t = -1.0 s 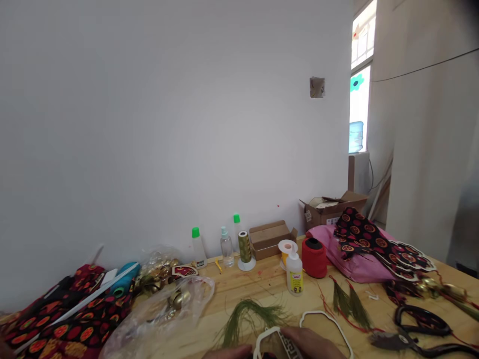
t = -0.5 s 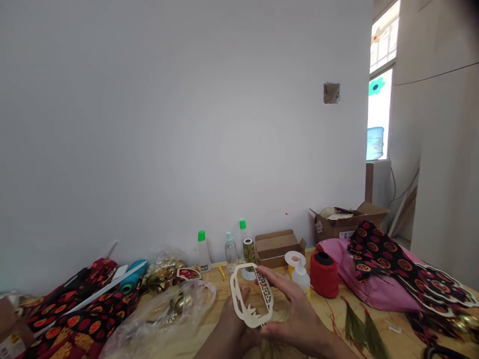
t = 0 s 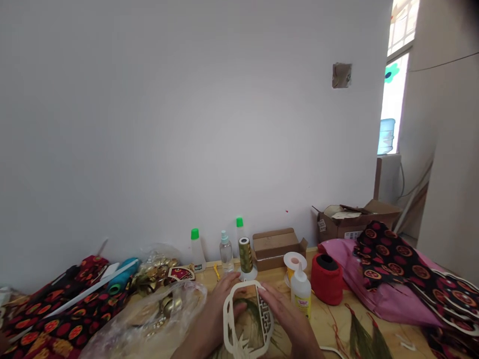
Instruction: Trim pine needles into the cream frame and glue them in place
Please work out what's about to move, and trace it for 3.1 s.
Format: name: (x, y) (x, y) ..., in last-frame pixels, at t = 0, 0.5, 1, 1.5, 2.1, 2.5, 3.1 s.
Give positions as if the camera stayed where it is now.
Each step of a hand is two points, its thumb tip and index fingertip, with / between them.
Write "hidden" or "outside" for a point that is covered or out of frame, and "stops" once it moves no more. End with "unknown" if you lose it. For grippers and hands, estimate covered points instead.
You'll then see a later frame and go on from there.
cream openwork frame: (248, 321) (247, 314) (239, 347) (224, 326) (222, 323) stops
left hand: (245, 306)/(251, 291) (234, 358)/(230, 290) outside/(236, 301) (213, 334)/(230, 310) (207, 325)/(229, 308) (205, 320)/(227, 306) (209, 323)/(229, 308)
right hand: outside/(259, 291) (259, 352)/(255, 289) outside/(240, 310) outside outside outside outside

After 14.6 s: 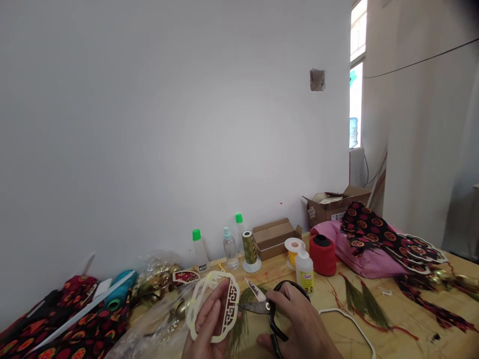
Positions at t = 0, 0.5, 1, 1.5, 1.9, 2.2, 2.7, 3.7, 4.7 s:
black-handled scissors: (272, 310) (273, 313) (274, 311) (274, 314) (274, 312) (274, 311) (276, 306) (279, 306) (280, 303)
left hand: (217, 297)/(219, 283) (239, 306)/(233, 291) (238, 307)/(231, 292) (238, 309)/(232, 293) (239, 306)/(233, 291) (238, 305)/(232, 290) (236, 305)/(229, 291) (237, 307)/(230, 292) (241, 309)/(233, 294)
right hand: (268, 341)/(263, 302) (271, 340)/(264, 306) (273, 337)/(265, 306) (274, 339)/(266, 306) (274, 337)/(265, 308) (273, 334)/(264, 305) (277, 317)/(268, 296) (280, 317)/(270, 296) (281, 316)/(271, 296)

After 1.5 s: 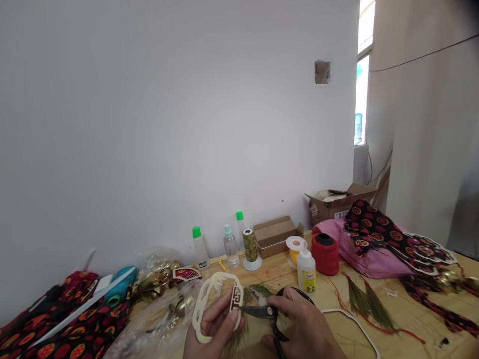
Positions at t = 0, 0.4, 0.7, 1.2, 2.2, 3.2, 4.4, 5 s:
black-handled scissors: (274, 313) (274, 311) (274, 311) (277, 305) (279, 305) (280, 302) (278, 305) (273, 314)
right hand: (274, 338)/(266, 304) (274, 337)/(265, 307) (273, 334)/(265, 304) (278, 316)/(268, 295) (280, 316)/(271, 295) (282, 315)/(272, 295) (276, 320)/(268, 297) (274, 333)/(263, 305)

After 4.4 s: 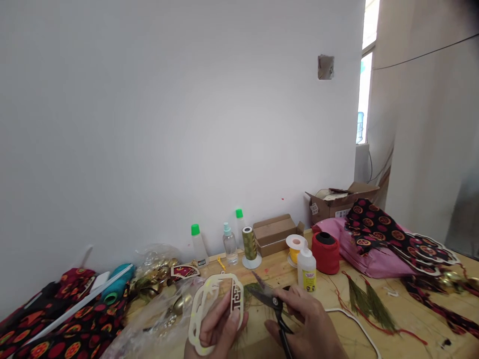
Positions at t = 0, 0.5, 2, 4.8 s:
cream openwork frame: (216, 313) (213, 312) (210, 311) (252, 301)
black-handled scissors: (278, 304) (273, 314) (278, 308) (293, 298)
right hand: (276, 319)/(268, 296) (274, 333)/(263, 305) (283, 315)/(270, 296) (274, 308)/(274, 299)

